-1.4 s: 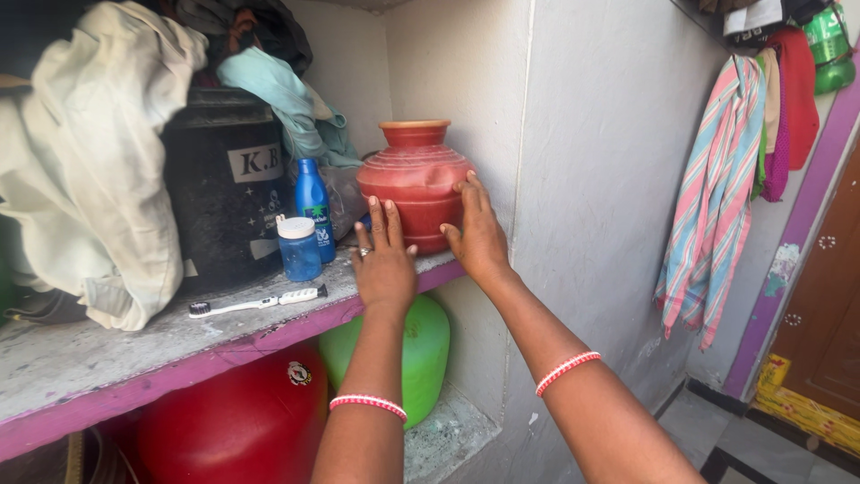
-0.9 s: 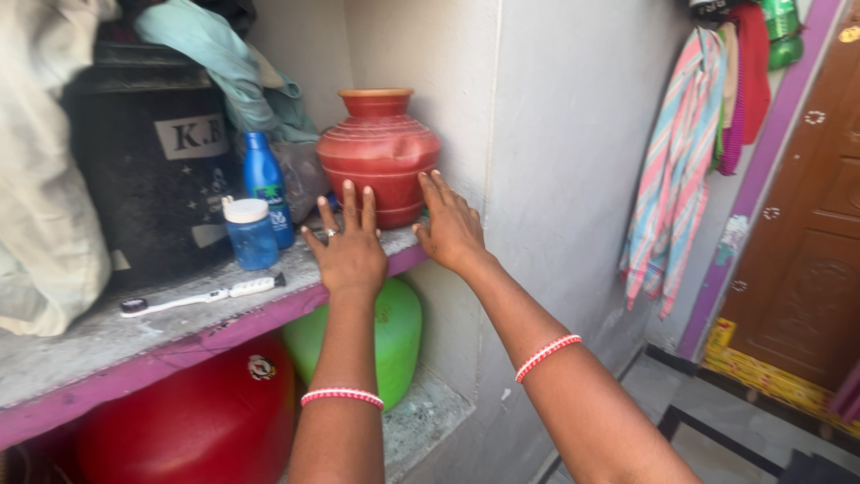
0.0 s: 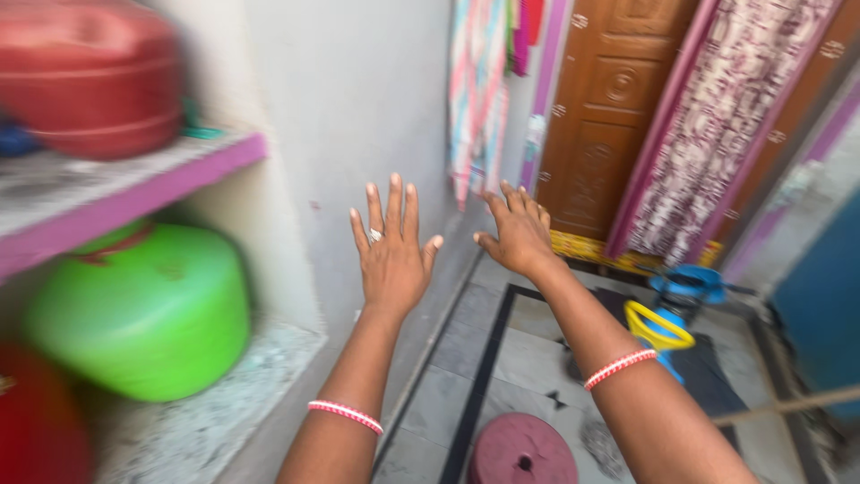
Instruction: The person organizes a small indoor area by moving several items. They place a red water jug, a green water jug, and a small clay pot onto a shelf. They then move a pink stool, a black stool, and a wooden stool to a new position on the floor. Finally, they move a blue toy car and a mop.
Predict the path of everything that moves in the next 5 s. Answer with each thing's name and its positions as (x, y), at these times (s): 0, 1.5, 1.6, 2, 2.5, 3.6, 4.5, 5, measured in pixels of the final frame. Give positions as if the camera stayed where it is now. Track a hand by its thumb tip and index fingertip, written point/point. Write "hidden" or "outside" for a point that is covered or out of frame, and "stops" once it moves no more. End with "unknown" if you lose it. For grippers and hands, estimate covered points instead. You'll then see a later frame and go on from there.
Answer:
round pink plastic stool: (523, 457) (523, 457) (521, 455) (522, 458) (531, 457) (534, 386) (495, 359) (477, 370)
left hand: (439, 240)/(409, 187) (517, 479)/(495, 458) (517, 479)/(492, 461) (516, 483)/(481, 475) (517, 476)/(482, 472) (514, 391)/(482, 396) (482, 383)/(458, 403) (478, 391)/(463, 412)
right hand: (478, 240)/(487, 194) (522, 483)/(524, 469) outside/(525, 471) outside/(524, 478) outside/(529, 469) (527, 410)/(529, 395) (493, 373)/(488, 360) (482, 387)/(475, 375)

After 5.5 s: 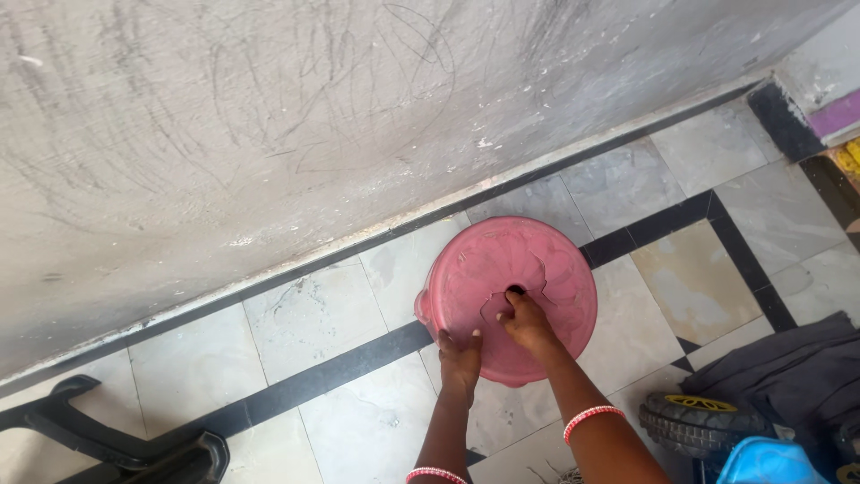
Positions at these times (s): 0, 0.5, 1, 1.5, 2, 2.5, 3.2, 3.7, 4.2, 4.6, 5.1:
round pink plastic stool: (512, 298) (489, 293) stops
black plastic stool: (114, 444) (114, 444) (114, 444) (114, 444) outside outside outside (202, 431) (217, 413) outside outside
left hand: (477, 332)/(440, 330) (448, 306)/(405, 303) (200, 353)/(146, 356) outside outside outside outside (165, 448)/(112, 483) (192, 452)/(107, 479) outside outside
right hand: (500, 315)/(509, 291) (466, 306)/(483, 274) (229, 346)/(257, 287) outside outside outside (167, 452)/(235, 398) (329, 387)/(355, 360) (335, 388)/(398, 326) (268, 448)/(306, 343) outside

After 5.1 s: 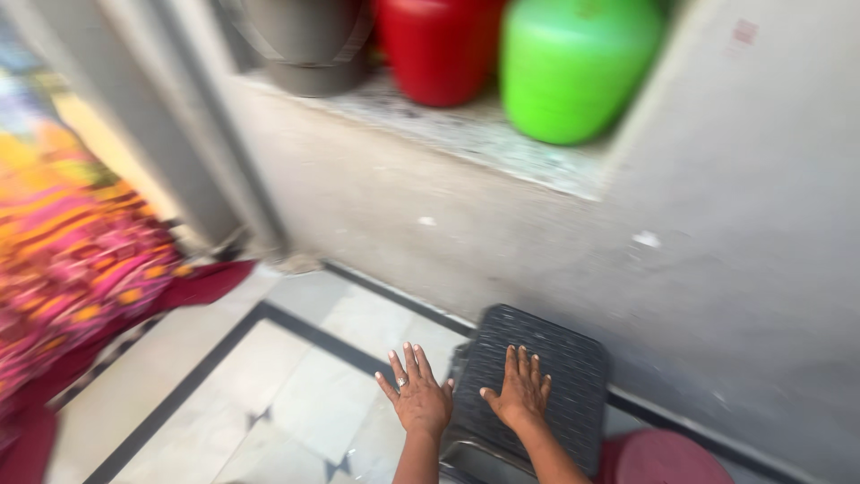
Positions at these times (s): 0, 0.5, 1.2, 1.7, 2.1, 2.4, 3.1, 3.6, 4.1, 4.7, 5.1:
square wooden stool: hidden outside outside outside outside outside (275, 398) (272, 374) (266, 368) (266, 365) (268, 359)
left hand: (451, 381)/(415, 347) (192, 475)/(134, 461) outside outside outside outside (204, 356)/(196, 369) (217, 348)/(197, 338) (229, 346)/(208, 332) (239, 355)/(220, 341) (266, 391)/(240, 367)
right hand: (483, 392)/(512, 348) (276, 444)/(300, 382) outside/(187, 445) (187, 480)/(216, 445) (192, 465)/(211, 452) (245, 411)/(261, 405) (361, 323)/(372, 325) (348, 302)/(371, 310) (337, 279)/(361, 289) (335, 310)/(358, 284) (305, 387)/(320, 355)

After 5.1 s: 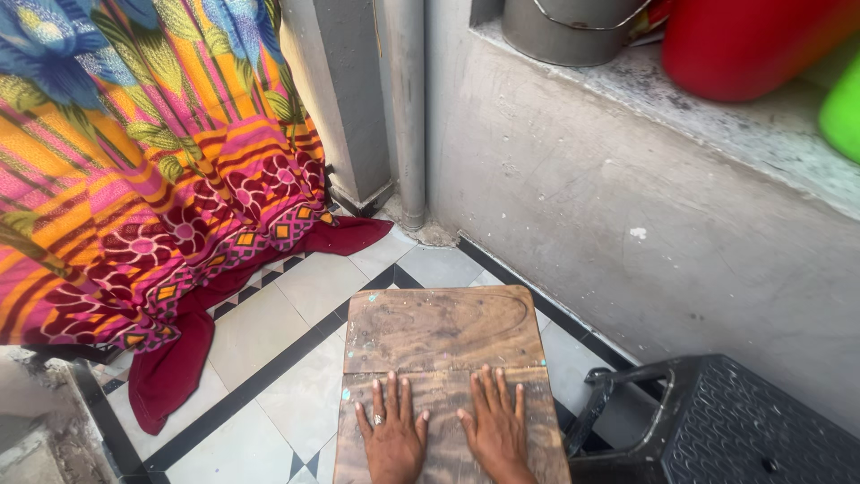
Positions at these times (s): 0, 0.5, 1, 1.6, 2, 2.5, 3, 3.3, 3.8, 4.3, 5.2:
square wooden stool: (447, 380) (455, 380) (457, 370) (473, 342) (481, 323) (481, 319) (476, 317) (489, 301) (512, 296) stops
left hand: (426, 410)/(403, 377) outside/(424, 436) (454, 482)/(430, 430) (504, 442)/(472, 400) (543, 401)/(506, 371) (469, 438)/(473, 384) (432, 431)/(459, 393) (477, 421)/(492, 378) (506, 394)/(533, 365) (458, 352)/(480, 318) (460, 337)/(475, 311)
right hand: (460, 410)/(476, 374) outside/(490, 435) (473, 483)/(496, 427) (524, 439)/(525, 382) (559, 396)/(551, 343) (496, 437)/(508, 388) (445, 453)/(479, 399) (487, 439)/(505, 382) (569, 422)/(562, 365) (533, 405)/(557, 370) (546, 390)/(549, 372)

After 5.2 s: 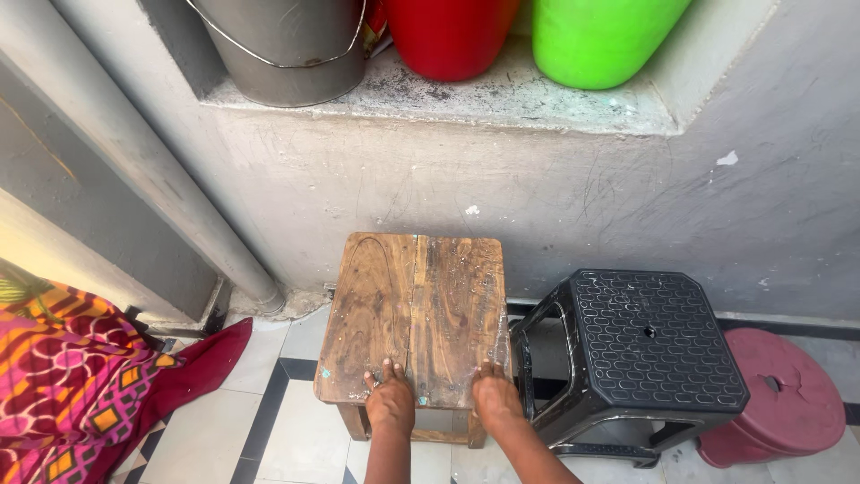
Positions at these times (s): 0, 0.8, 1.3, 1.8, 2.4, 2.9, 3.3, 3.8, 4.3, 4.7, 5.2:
black plastic stool: (640, 350) (640, 350) (640, 350) (640, 350) (640, 350) (640, 350) (640, 350) (633, 332) (583, 330) (564, 329) (548, 308)
square wooden stool: (417, 320) (426, 326) (440, 328) (409, 329) (386, 323) (383, 304) stops
left hand: (394, 398)/(394, 363) (358, 346)/(320, 329) (351, 333)/(338, 345) (322, 338)/(309, 352) (314, 339)/(290, 328) (483, 333)/(461, 295) (600, 368)/(573, 333) (603, 371)/(560, 351) (553, 372)/(509, 353) (528, 374)/(490, 353) (547, 367)/(512, 335)
right hand: (487, 390)/(481, 373) (495, 373)/(517, 332) (507, 374)/(534, 338) (472, 369)/(497, 333) (454, 360)/(477, 323) (548, 346)/(571, 317) (675, 373)/(714, 347) (705, 376)/(724, 364) (654, 384)/(673, 365) (634, 386)/(653, 363) (628, 382)/(651, 356)

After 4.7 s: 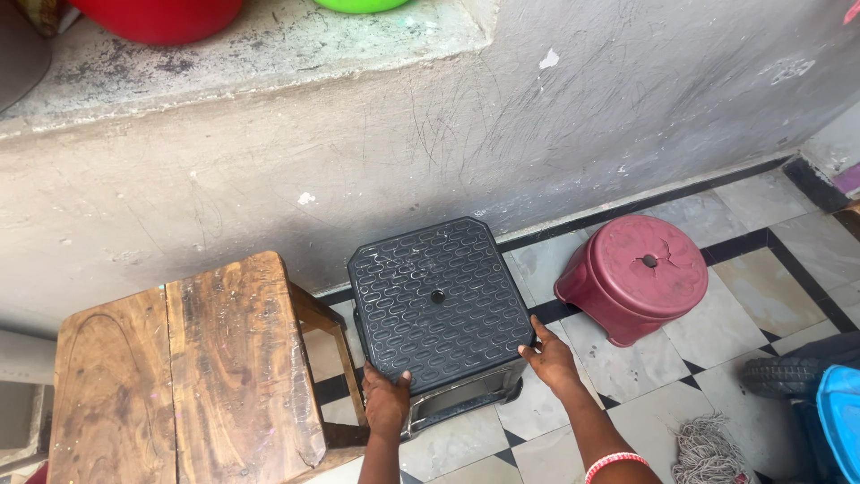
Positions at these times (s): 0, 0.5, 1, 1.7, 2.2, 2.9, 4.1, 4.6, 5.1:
round pink plastic stool: (638, 274) (638, 274) (638, 274) (638, 274) (638, 274) (618, 278) (559, 302) (568, 296) (568, 296)
black plastic stool: (438, 307) (417, 286) stops
left hand: (407, 374)/(360, 363) (421, 365)/(372, 341) (530, 314)/(486, 273) (638, 279)/(601, 242) (623, 287)/(589, 259) (604, 304)/(568, 284) (544, 324)/(500, 326) (607, 294)/(560, 275) (730, 280)/(673, 248)
right hand: (520, 349)/(534, 316) (513, 348)/(531, 310) (585, 328)/(600, 291) (677, 304)/(683, 277) (678, 299)/(682, 278) (652, 307)/(674, 288) (599, 327)/(608, 306) (631, 310)/(644, 275) (748, 298)/(770, 261)

